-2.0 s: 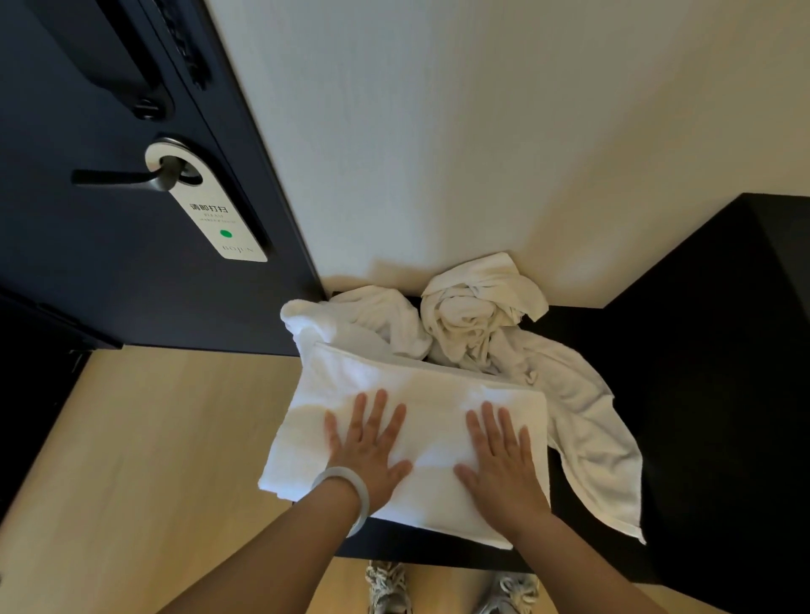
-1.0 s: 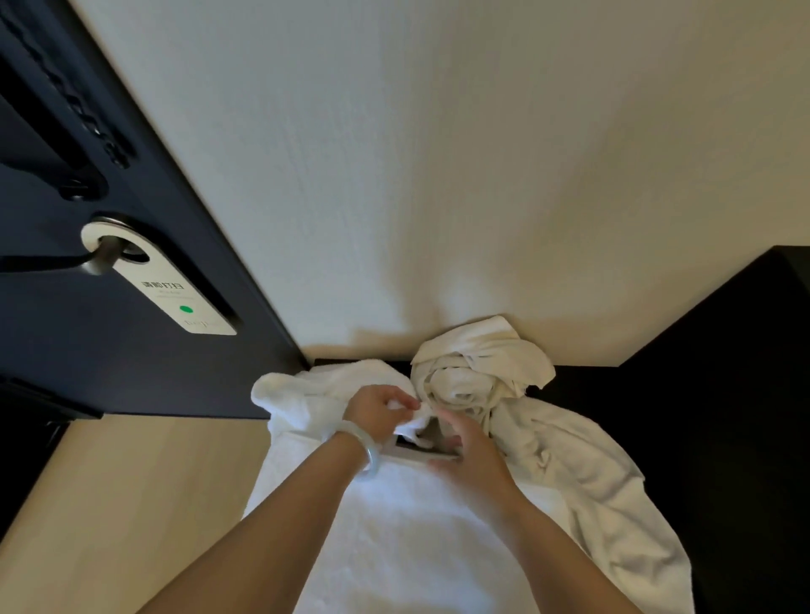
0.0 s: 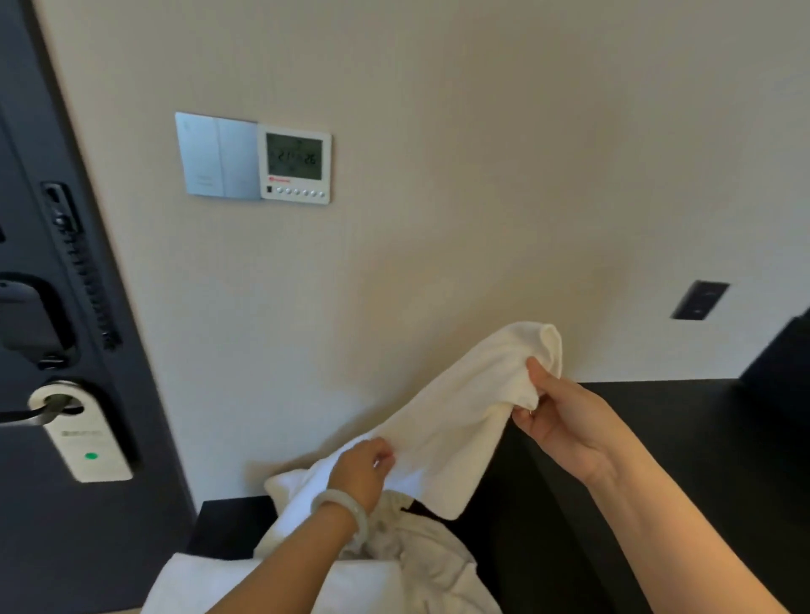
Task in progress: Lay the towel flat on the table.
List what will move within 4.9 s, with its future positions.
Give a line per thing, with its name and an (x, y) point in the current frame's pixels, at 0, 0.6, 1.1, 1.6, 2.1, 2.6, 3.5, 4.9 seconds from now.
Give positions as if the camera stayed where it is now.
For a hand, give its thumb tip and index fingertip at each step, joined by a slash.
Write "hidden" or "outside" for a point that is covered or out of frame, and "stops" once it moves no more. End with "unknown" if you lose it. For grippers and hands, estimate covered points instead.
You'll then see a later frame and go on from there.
white towel: (430, 437) (766, 368) (668, 456) (660, 446) (702, 404) (779, 442) (805, 499) outside
left hand: (391, 460)/(394, 464) (731, 300)/(750, 308) (642, 493)/(637, 474) (653, 468)/(632, 458) (652, 433)/(656, 439) (799, 465)/(801, 468) (680, 441)/(664, 425) (757, 204)/(760, 200)
right hand: (527, 362)/(507, 361) outside (782, 513)/(761, 483) (711, 478)/(695, 460) (758, 388)/(749, 375) outside outside outside

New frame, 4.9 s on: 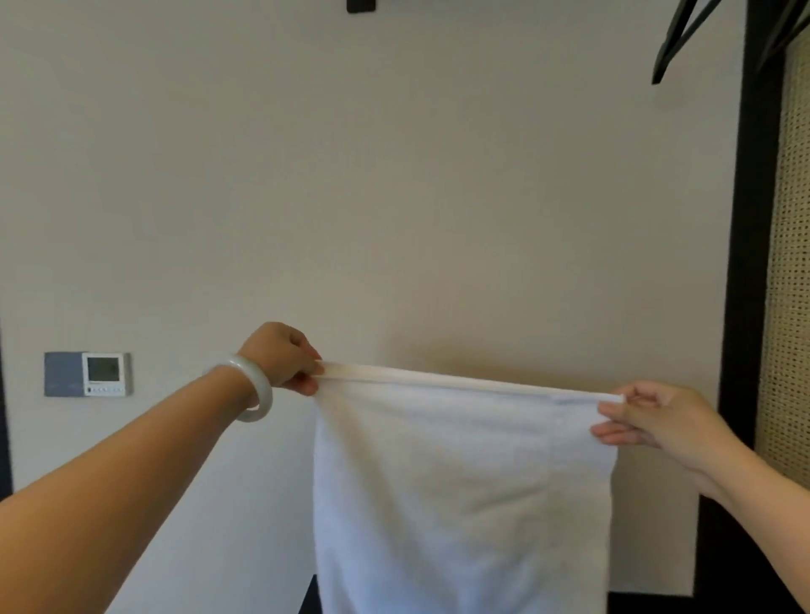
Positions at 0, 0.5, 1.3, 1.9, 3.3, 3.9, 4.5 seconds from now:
white towel: (466, 506) (461, 509) outside outside outside stops
left hand: (309, 378)/(313, 375) (326, 411)/(322, 404) outside outside outside outside outside
right hand: (593, 414)/(607, 409) (578, 435)/(589, 430) outside outside outside outside outside

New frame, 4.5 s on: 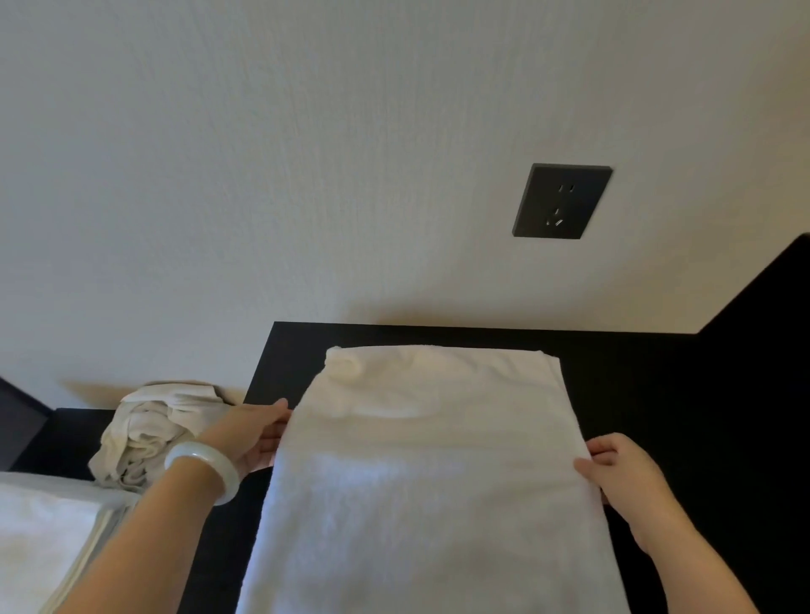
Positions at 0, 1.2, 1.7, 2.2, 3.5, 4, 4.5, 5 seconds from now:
white towel: (437, 484) (433, 441) (439, 438) (437, 438) (424, 434) (428, 467) (427, 472) (431, 478)
left hand: (293, 408)/(303, 424) (339, 341)/(332, 346) (319, 366)/(326, 358) (332, 342)/(327, 344) (392, 378)/(388, 355) (369, 423)/(356, 396) (393, 402)/(386, 356) (402, 429)/(393, 405)
right hand: (572, 465)/(582, 451) (529, 361)/(550, 356) (534, 363)/(528, 352) (544, 355)/(548, 351) (431, 384)/(434, 357) (453, 409)/(457, 362) (434, 405)/(439, 359) (446, 415)/(460, 395)

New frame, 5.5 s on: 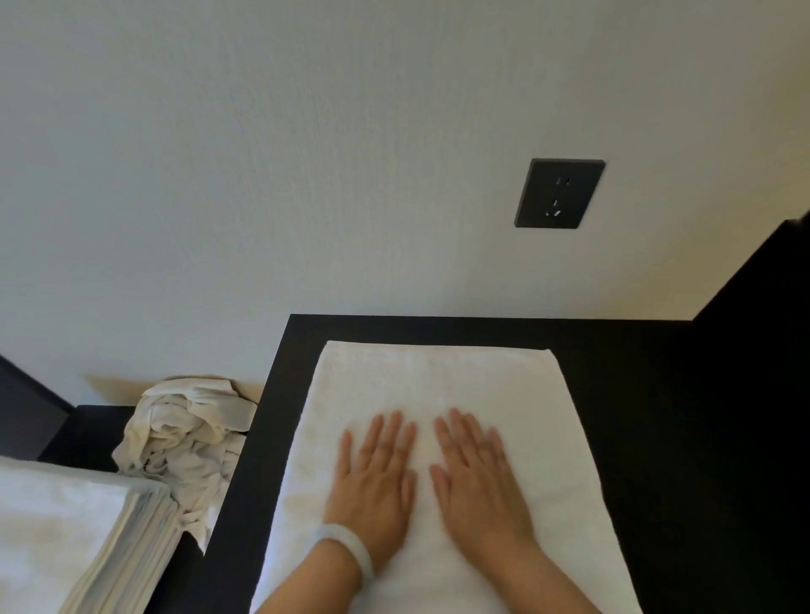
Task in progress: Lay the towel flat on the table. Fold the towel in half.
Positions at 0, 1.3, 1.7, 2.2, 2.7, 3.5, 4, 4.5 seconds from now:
white towel: (433, 481) (459, 553) (439, 522) (441, 484) (435, 454) (450, 491) (447, 508) (446, 509)
left hand: (405, 480)/(405, 442) (482, 527)/(476, 452) (405, 518)/(393, 476) (383, 409)/(366, 366) (404, 427)/(399, 403) (358, 511)/(338, 466) outside/(388, 543) outside
right hand: (435, 474)/(439, 442) (516, 538)/(530, 469) (451, 487)/(463, 457) (482, 396)/(500, 360) (442, 427)/(447, 400) (527, 507)/(562, 462) outside/(511, 553) outside

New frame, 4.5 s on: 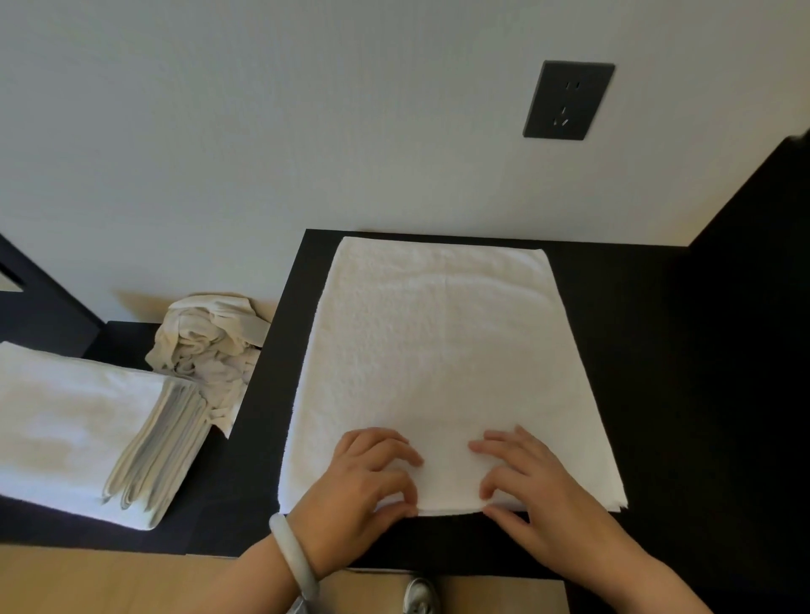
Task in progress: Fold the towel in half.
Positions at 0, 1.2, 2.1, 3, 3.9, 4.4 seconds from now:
white towel: (445, 371) (444, 376) (450, 337) (443, 323) (445, 347) (450, 344)
left hand: (420, 502)/(419, 502) (325, 448)/(298, 380) (318, 341)/(329, 328) (339, 287)/(330, 290) (341, 270)/(333, 283) (417, 291)/(411, 272)
right hand: (480, 512)/(477, 506) (540, 500)/(526, 428) (549, 423)/(549, 424) (540, 289)/(549, 285) (543, 285)/(541, 287) (501, 286)/(511, 262)

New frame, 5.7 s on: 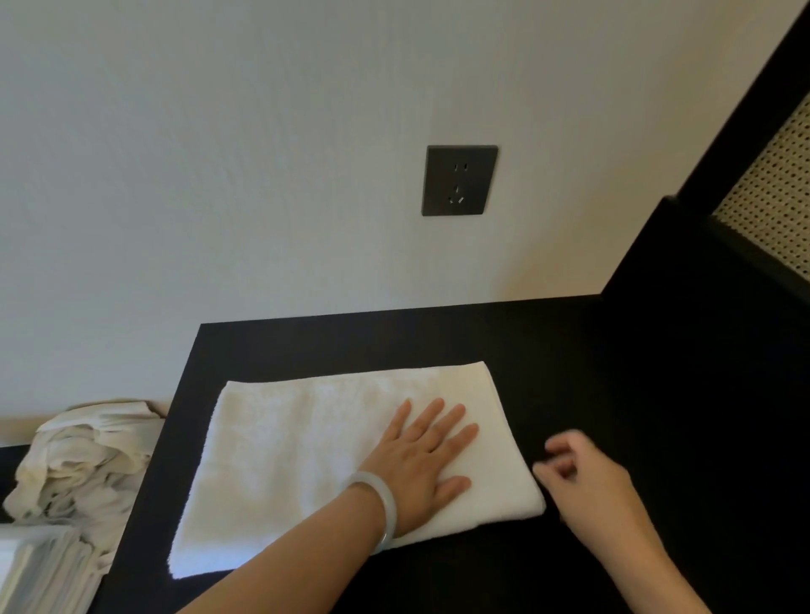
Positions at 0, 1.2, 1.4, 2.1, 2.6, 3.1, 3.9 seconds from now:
white towel: (354, 458) (372, 446) (367, 443) (340, 433) (344, 446) (366, 450) (376, 459)
left hand: (467, 473)/(478, 419) (252, 437)/(203, 396) (210, 481)/(194, 472) (198, 498)/(197, 522) (180, 521)/(185, 538) (233, 499)/(223, 458) (256, 493)/(248, 432)
right hand: (531, 463)/(543, 444) (293, 406)/(275, 362) (225, 408)/(215, 374) (236, 370)/(233, 378) (202, 425)/(197, 399) (218, 441)/(215, 394) (310, 478)/(325, 442)

